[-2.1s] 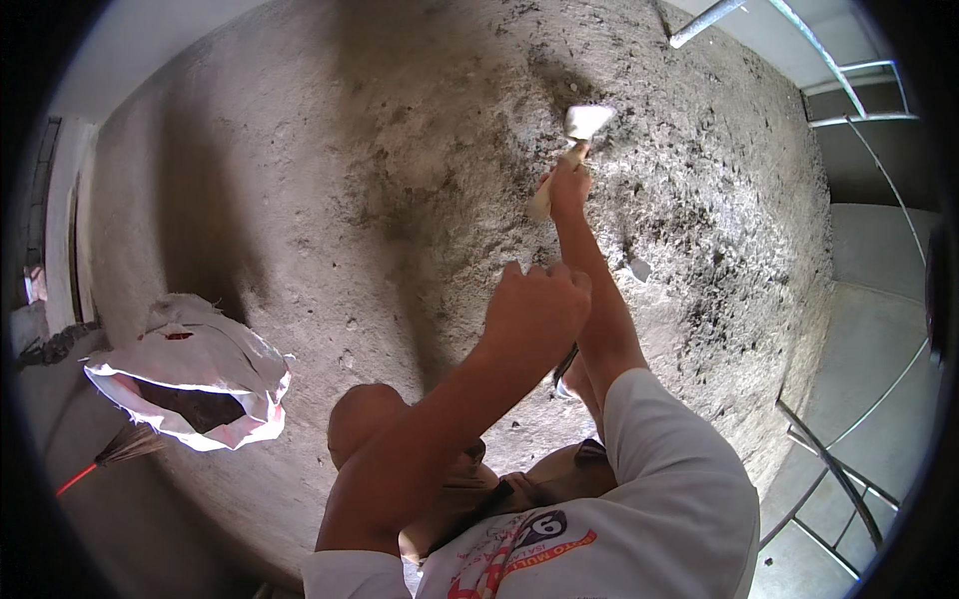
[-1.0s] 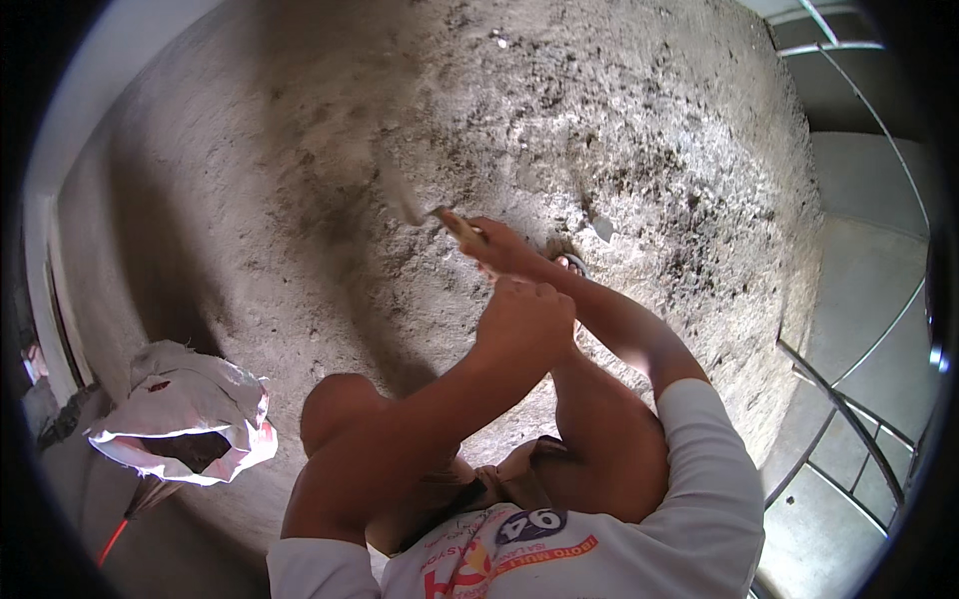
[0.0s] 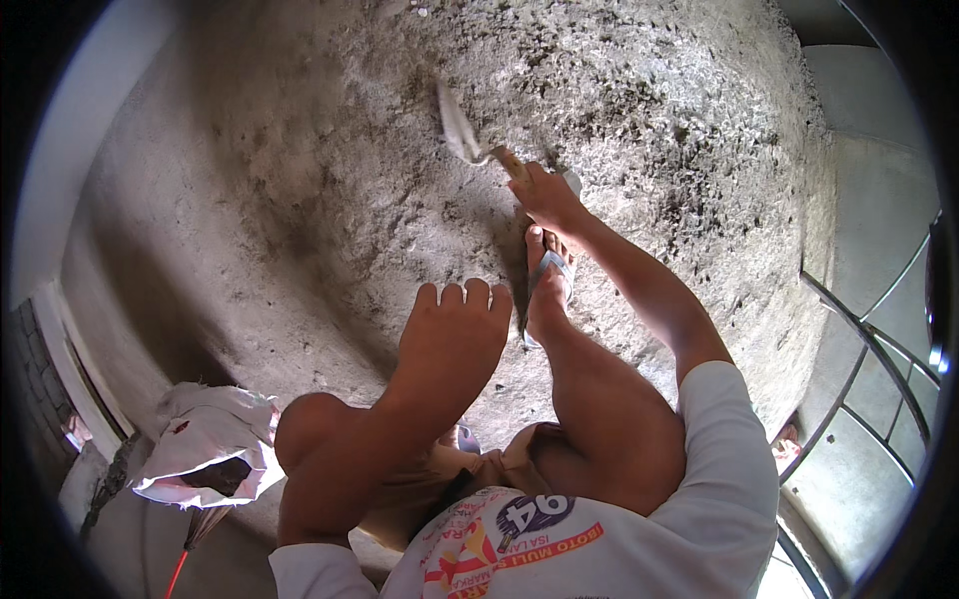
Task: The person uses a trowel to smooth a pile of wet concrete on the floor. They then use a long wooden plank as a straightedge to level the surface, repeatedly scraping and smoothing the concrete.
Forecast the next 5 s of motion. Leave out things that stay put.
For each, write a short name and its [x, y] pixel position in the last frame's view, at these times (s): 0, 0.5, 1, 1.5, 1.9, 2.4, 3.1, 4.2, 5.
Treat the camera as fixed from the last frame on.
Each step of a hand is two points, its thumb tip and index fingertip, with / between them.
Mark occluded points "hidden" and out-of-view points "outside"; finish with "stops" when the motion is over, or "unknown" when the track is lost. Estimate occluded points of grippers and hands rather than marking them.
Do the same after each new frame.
trowel with wooden handle: [496, 153] [484, 153] [494, 134] [498, 128] [521, 123] [484, 217] [391, 109] [442, 51] [434, 44]
left hand: [487, 329]/[488, 299] [458, 336]/[465, 310] [463, 336]/[467, 309] [438, 344]/[443, 316] [439, 343]/[441, 312] [448, 357]/[449, 328] [437, 344]/[429, 305] [417, 328]/[408, 291] [427, 303]/[421, 270]
right hand: [506, 198]/[513, 178] [502, 186]/[515, 178] [499, 165]/[511, 154] [514, 159]/[532, 154] [545, 134]/[561, 133] [515, 225]/[525, 209] [392, 135]/[407, 141] [425, 77]/[426, 78] [413, 53]/[419, 59]

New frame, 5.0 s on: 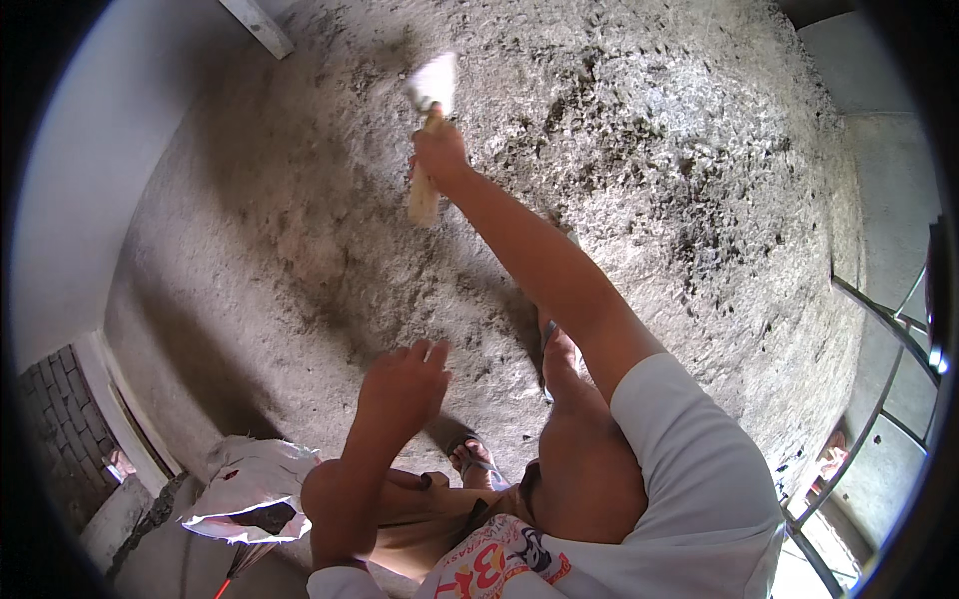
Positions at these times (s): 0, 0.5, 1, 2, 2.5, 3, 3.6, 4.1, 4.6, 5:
trowel with wooden handle: [433, 115] [453, 154] [398, 140] [425, 110] [335, 182] [350, 236] [346, 194] [249, 284] [350, 127] [288, 174]
left hand: [443, 378]/[437, 348] [433, 266]/[413, 229] [401, 190]/[386, 190] [418, 152]/[403, 141] [368, 221]/[356, 222] [395, 279]/[355, 280] [385, 238]/[355, 236] [287, 319]/[276, 325] [368, 192]/[347, 180] [309, 205]/[290, 201]
right hand: [413, 129]/[422, 131] [426, 177]/[441, 180] [478, 277]/[481, 267] [478, 314]/[482, 310] [439, 259]/[442, 271] [385, 273]/[392, 274] [423, 306]/[427, 300] [498, 196]/[494, 190] [376, 179]/[393, 190] [298, 194]/[298, 207]

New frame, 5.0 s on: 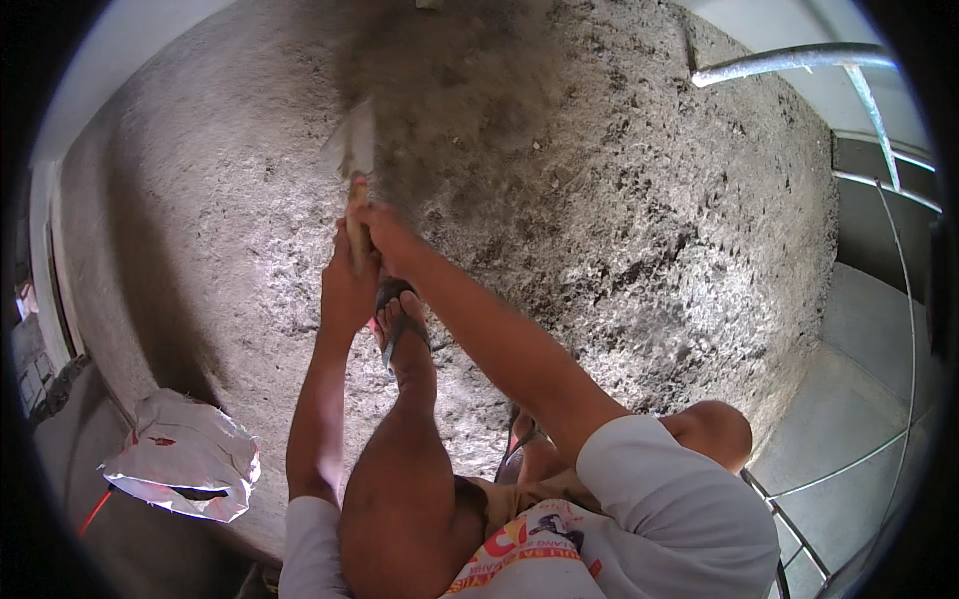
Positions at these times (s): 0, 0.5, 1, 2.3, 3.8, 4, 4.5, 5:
trowel with wooden handle: [358, 180] [508, 191] [438, 179] [520, 169] [561, 303] [561, 318] [622, 319] [642, 314]
left hand: [376, 250]/[349, 219] [472, 254]/[471, 208] [451, 282]/[428, 237] [406, 308]/[408, 296] [677, 326]/[677, 318] [656, 353]/[662, 338] [665, 284]/[671, 253] [659, 263]/[656, 252]
right hand: [357, 205]/[347, 217] [492, 201]/[473, 207] [426, 213]/[443, 219] [519, 178]/[506, 211] [555, 304]/[541, 304] [573, 315]/[562, 315] [615, 338]/[614, 340] [639, 369]/[657, 357]

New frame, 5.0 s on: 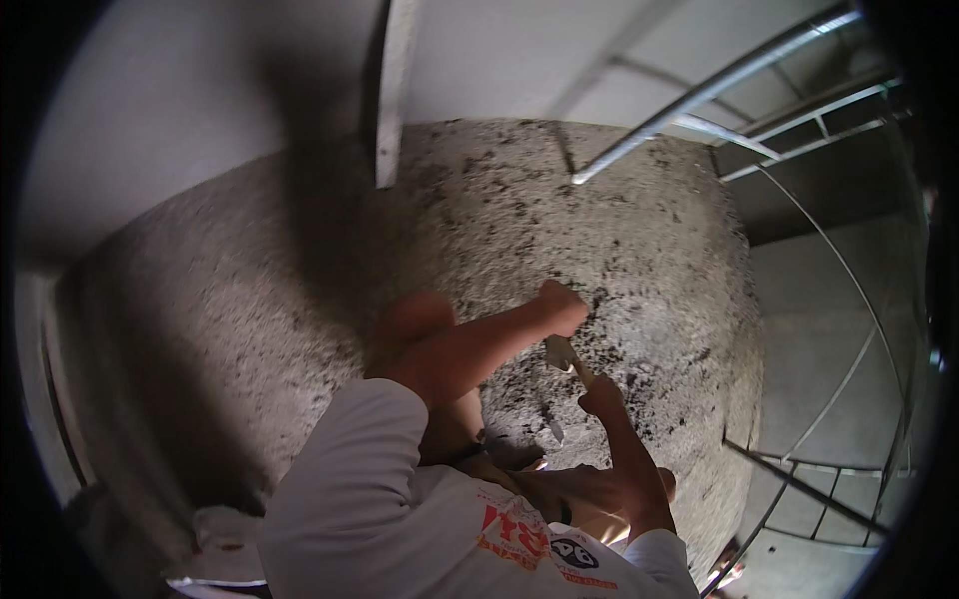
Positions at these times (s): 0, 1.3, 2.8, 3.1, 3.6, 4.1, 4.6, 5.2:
trowel with wooden handle: [575, 364] [377, 322] [415, 270] [394, 260] [538, 275] [609, 335] [566, 288] [536, 352]
long wooden plank: [394, 78] [394, 78] [394, 78] [394, 78] [394, 78] [398, 63] [482, 159] [529, 289]
left hand: [563, 329]/[560, 323] [591, 381]/[589, 368] [574, 368]/[571, 365] [583, 376]/[582, 370] [600, 247]/[601, 238] [375, 72]/[361, 74] [468, 150]/[457, 161] [539, 262]/[532, 293]
right hand: [587, 399]/[597, 387] [372, 356]/[378, 358] [413, 301]/[415, 304] [406, 288]/[408, 292] [578, 318]/[589, 309] [584, 363]/[587, 366] [548, 307]/[558, 310] [534, 367]/[546, 359]

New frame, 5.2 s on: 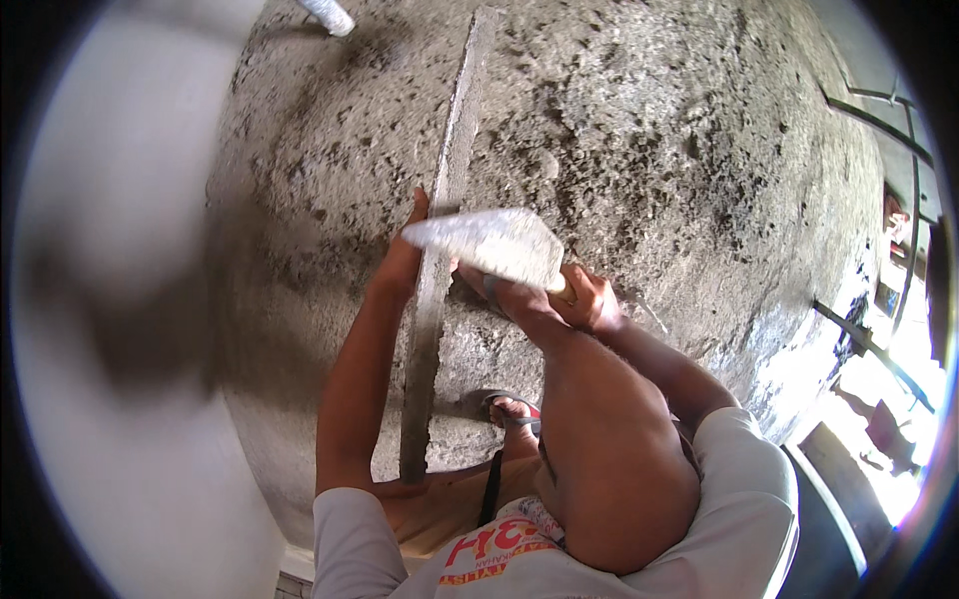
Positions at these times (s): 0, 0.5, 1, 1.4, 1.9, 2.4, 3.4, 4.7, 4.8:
trowel with wooden handle: [539, 273] [533, 259] [548, 268] [560, 155] [544, 271] [556, 102] [530, 109] [581, 153] [591, 192]
long wooden plank: [436, 255] [439, 254] [463, 267] [486, 253] [471, 262] [454, 261] [454, 287] [486, 280] [477, 278]
left hand: [413, 188]/[457, 213] [443, 177]/[477, 198] [453, 177]/[484, 204] [476, 181]/[507, 217] [452, 192]/[495, 214] [457, 207]/[480, 232] [486, 244]/[484, 250] [462, 227]/[494, 258] [456, 234]/[479, 261]
right hand: [553, 293]/[559, 269] [566, 280]/[572, 263] [576, 277]/[580, 267] [590, 186]/[581, 169] [567, 280]/[577, 270] [574, 152]/[575, 142] [556, 145]/[560, 131] [579, 204]/[585, 194] [586, 232]/[594, 224]

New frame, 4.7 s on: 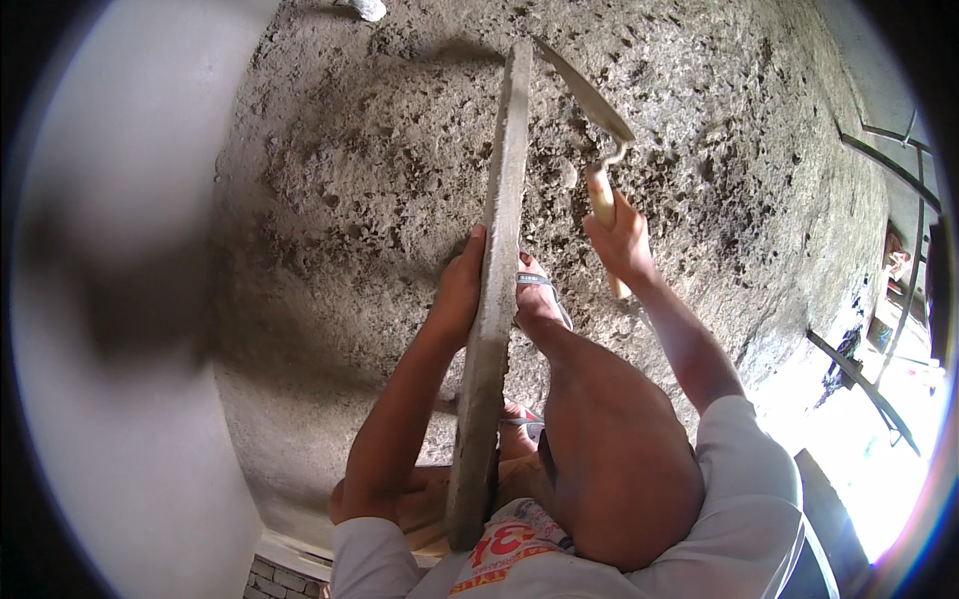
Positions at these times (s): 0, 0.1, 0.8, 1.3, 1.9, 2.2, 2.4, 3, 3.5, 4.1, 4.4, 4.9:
trowel with wooden handle: [599, 166] [606, 205] [573, 177] [550, 264] [576, 98] [589, 160] [566, 202] [606, 101] [576, 116] [580, 82] [572, 97] [618, 92]
long wooden plank: [496, 285] [488, 282] [504, 272] [492, 278] [498, 277] [493, 285] [484, 284] [474, 278] [478, 276] [474, 276] [476, 274] [453, 191]
left hand: [479, 230]/[508, 263] [473, 237]/[493, 265] [502, 253]/[490, 258] [493, 257]/[483, 262] [502, 263]/[495, 272] [493, 280]/[488, 284] [485, 282]/[481, 286] [480, 272]/[469, 281] [482, 269]/[470, 278] [475, 272]/[466, 276] [473, 270]/[466, 273] [444, 222]/[432, 222]
right hand: [593, 217]/[600, 207] [598, 245]/[606, 238] [585, 208]/[581, 198] [577, 275]/[581, 272] [589, 137]/[589, 125] [599, 196]/[596, 183] [592, 231]/[591, 214] [595, 151]/[592, 138] [584, 153]/[585, 148] [578, 133]/[582, 128] [581, 151]/[582, 144] [588, 151]/[598, 139]

